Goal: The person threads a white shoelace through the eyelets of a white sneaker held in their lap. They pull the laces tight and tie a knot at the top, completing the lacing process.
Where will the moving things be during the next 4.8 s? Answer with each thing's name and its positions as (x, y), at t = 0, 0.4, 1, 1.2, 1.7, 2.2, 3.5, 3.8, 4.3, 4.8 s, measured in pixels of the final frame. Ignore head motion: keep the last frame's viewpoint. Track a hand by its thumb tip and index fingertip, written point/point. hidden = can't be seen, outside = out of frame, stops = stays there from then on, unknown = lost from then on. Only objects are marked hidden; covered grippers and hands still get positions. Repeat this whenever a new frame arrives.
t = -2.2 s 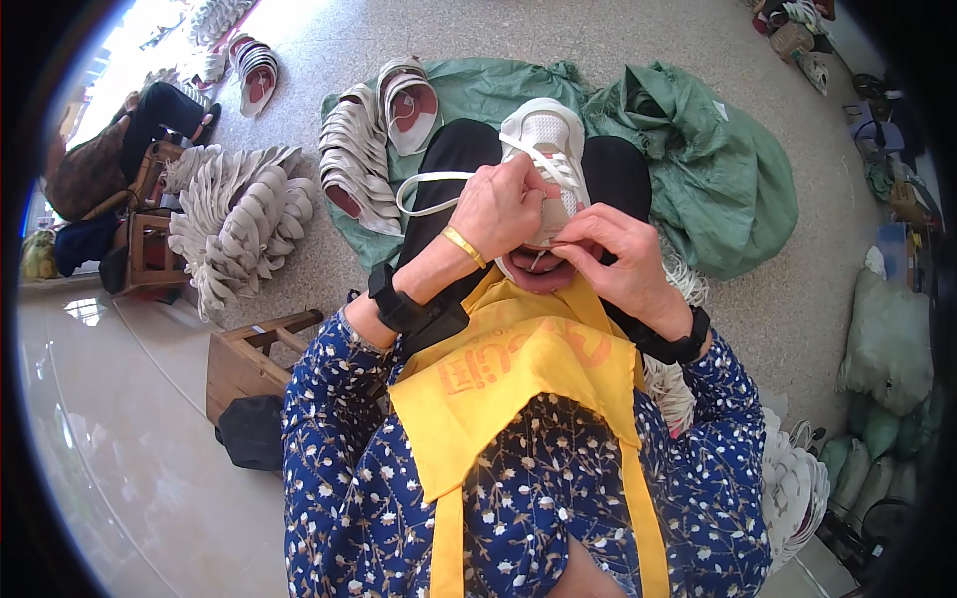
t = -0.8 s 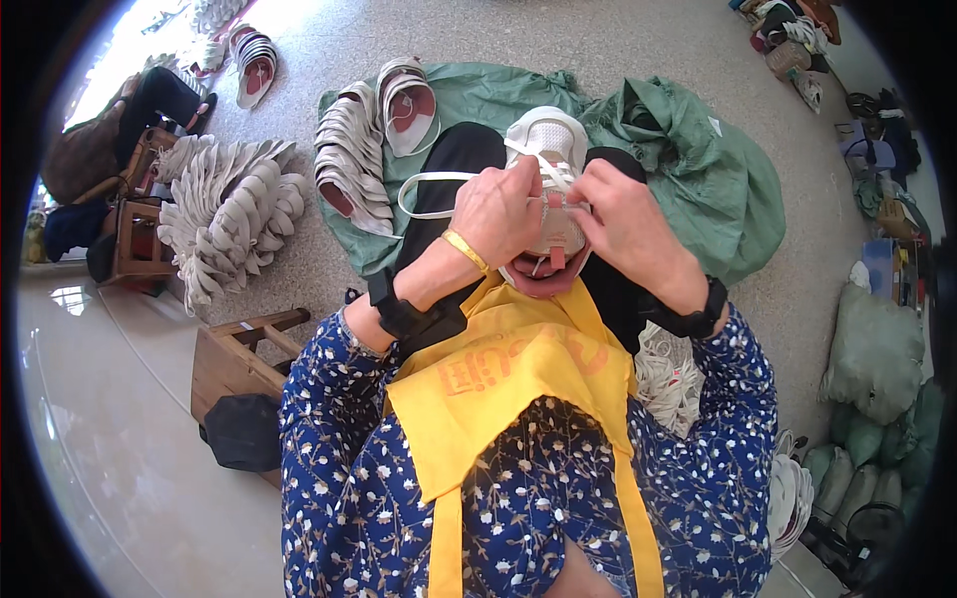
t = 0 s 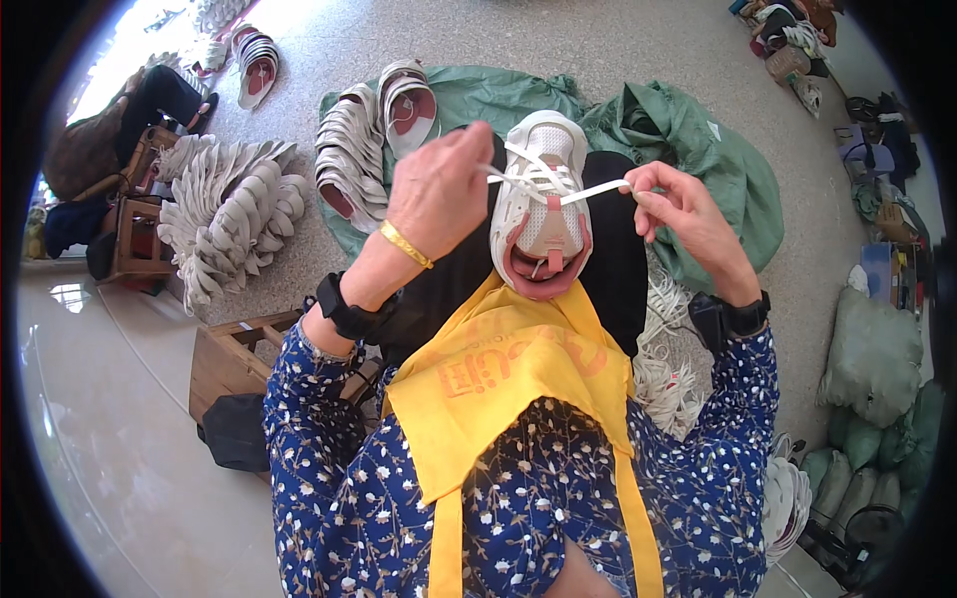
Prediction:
white shoelace: (541, 182) (542, 182) (558, 196) (563, 196) (567, 200) (535, 177) (575, 206) (563, 190) (556, 186) (553, 185)
left hand: (474, 159)/(477, 151) (450, 125)/(449, 119) (530, 176)/(540, 162) (534, 181)/(545, 169) (537, 197)/(549, 184) (503, 172)/(512, 147) (552, 211)/(541, 199) (544, 220)/(536, 204) (531, 213)/(531, 201) (533, 216)/(538, 200)
right hand: (634, 194)/(635, 203) (679, 170)/(663, 171) (751, 251)/(747, 243) (698, 230)/(697, 219) (598, 238)/(597, 239) (547, 182)/(533, 186) (623, 204)/(623, 210) (574, 222)/(577, 216) (579, 215)/(584, 210) (576, 210)/(578, 207)

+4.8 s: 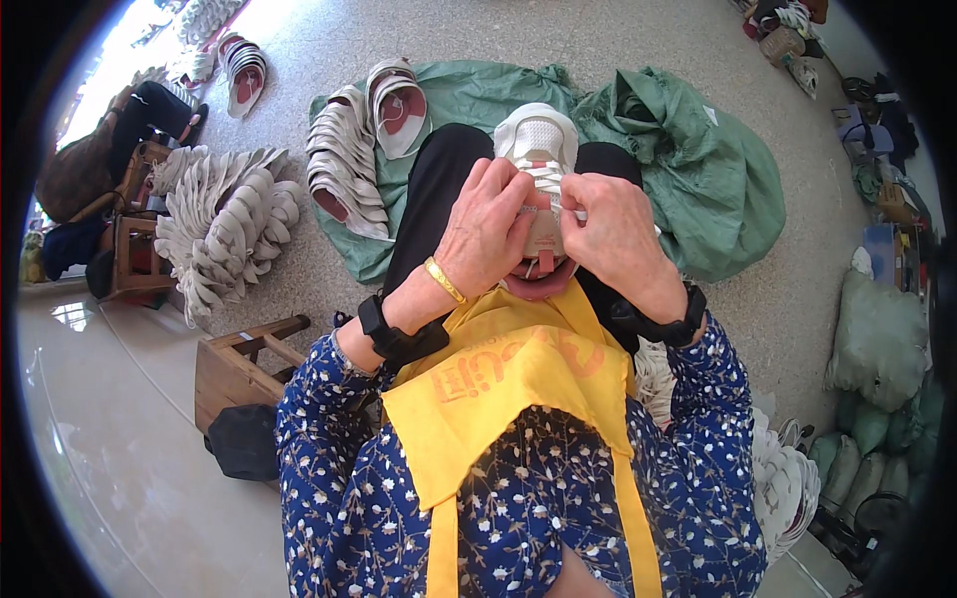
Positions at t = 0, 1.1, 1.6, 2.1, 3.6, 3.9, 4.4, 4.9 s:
left hand: (526, 214)/(530, 198) (522, 202)/(519, 190) (520, 206)/(520, 195) (522, 204)/(519, 193) (489, 198)/(482, 198) (366, 207)/(362, 207) (311, 224)/(304, 213) (481, 216)/(475, 204)
right hand: (570, 206)/(573, 203) (554, 199)/(550, 204) (556, 205)/(557, 205) (549, 194)/(549, 202) (593, 199)/(599, 193) (617, 183)/(620, 174) (585, 201)/(592, 199) (636, 213)/(644, 218)

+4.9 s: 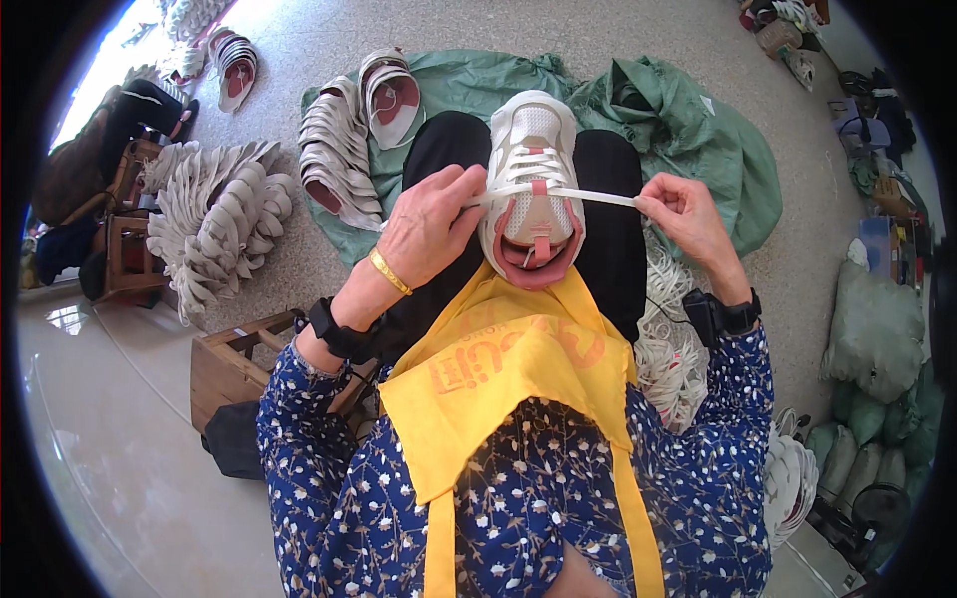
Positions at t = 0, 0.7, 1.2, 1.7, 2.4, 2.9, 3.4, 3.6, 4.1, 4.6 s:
left hand: (478, 205)/(472, 192) (452, 200)/(439, 196) (400, 199)/(394, 193) (257, 193)/(251, 195) (236, 195)/(233, 194) (251, 77)/(252, 78) (478, 197)/(467, 199) (491, 181)/(479, 183) (486, 191)/(482, 185) (492, 193)/(478, 189)
right hand: (635, 202)/(643, 206) (666, 184)/(665, 179) (711, 198)/(705, 187) (734, 226)/(728, 216) (731, 229)/(731, 235) (738, 134)/(723, 131) (588, 173)/(577, 171) (584, 182)/(572, 175) (594, 196)/(591, 187) (585, 193)/(585, 185)

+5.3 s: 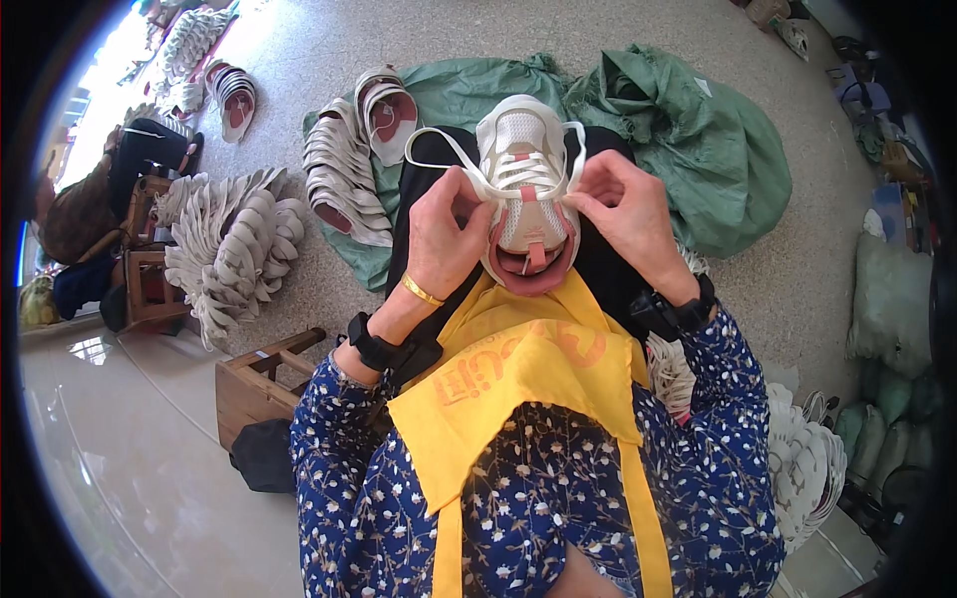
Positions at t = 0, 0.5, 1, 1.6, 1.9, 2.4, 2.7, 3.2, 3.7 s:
white shoelace: (523, 179) (524, 177) (521, 176) (514, 178) (511, 172) (510, 177) (527, 186) (542, 184) (526, 196)
left hand: (487, 203)/(471, 201) (502, 218)/(480, 201) (495, 216)/(486, 202) (493, 213)/(486, 205) (489, 210)/(483, 202) (490, 211)/(483, 203) (504, 203)/(503, 189) (529, 199)/(526, 204) (396, 249)/(391, 274)
right hand: (572, 195)/(586, 181) (575, 212)/(572, 187) (573, 218)/(565, 200) (554, 220)/(555, 202) (517, 235)/(518, 221) (528, 229)/(536, 219) (596, 242)/(608, 245) (594, 213)/(593, 233) (714, 245)/(713, 262)

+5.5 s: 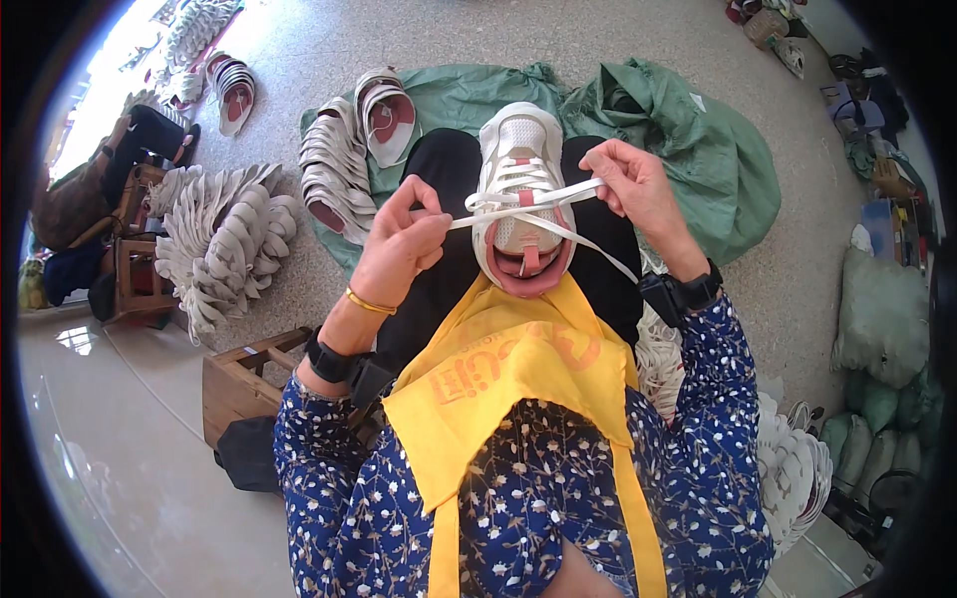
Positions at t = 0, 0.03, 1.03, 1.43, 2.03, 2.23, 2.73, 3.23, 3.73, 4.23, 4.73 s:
left hand: (451, 217)/(433, 214) (446, 217)/(429, 213) (438, 242)/(425, 241) (427, 244)/(412, 243) (360, 274)/(349, 273) (342, 278)/(333, 276) (372, 138)/(360, 150) (467, 228)/(457, 231) (480, 214)/(467, 217) (483, 218)/(479, 213) (494, 222)/(487, 219)
right hand: (588, 155)/(581, 166) (586, 156)/(581, 167) (589, 251)/(593, 242) (645, 213)/(644, 206) (690, 229)/(685, 221) (688, 227)/(683, 224) (675, 149)/(659, 159) (602, 213)/(592, 207) (593, 214)/(592, 210) stops

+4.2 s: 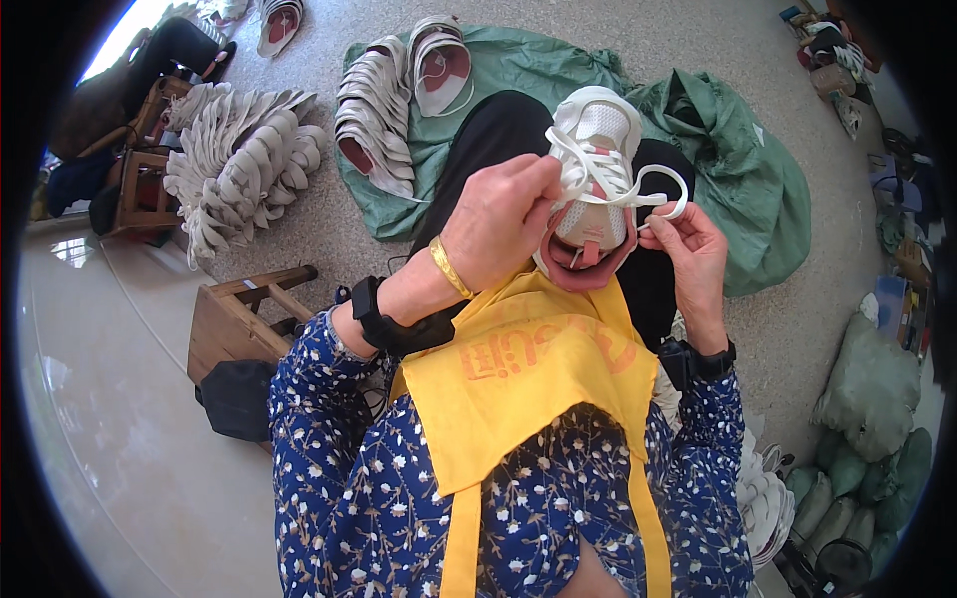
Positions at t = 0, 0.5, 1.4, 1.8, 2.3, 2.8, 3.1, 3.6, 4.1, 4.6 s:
right hand: (655, 217)/(655, 212) (650, 218)/(651, 213) (633, 220)/(639, 214) (628, 216)/(630, 213) (632, 226)/(654, 218) (635, 239)/(638, 231) (677, 250)/(679, 247) (627, 235)/(640, 219) (623, 238)/(625, 224) (565, 266)/(570, 259)

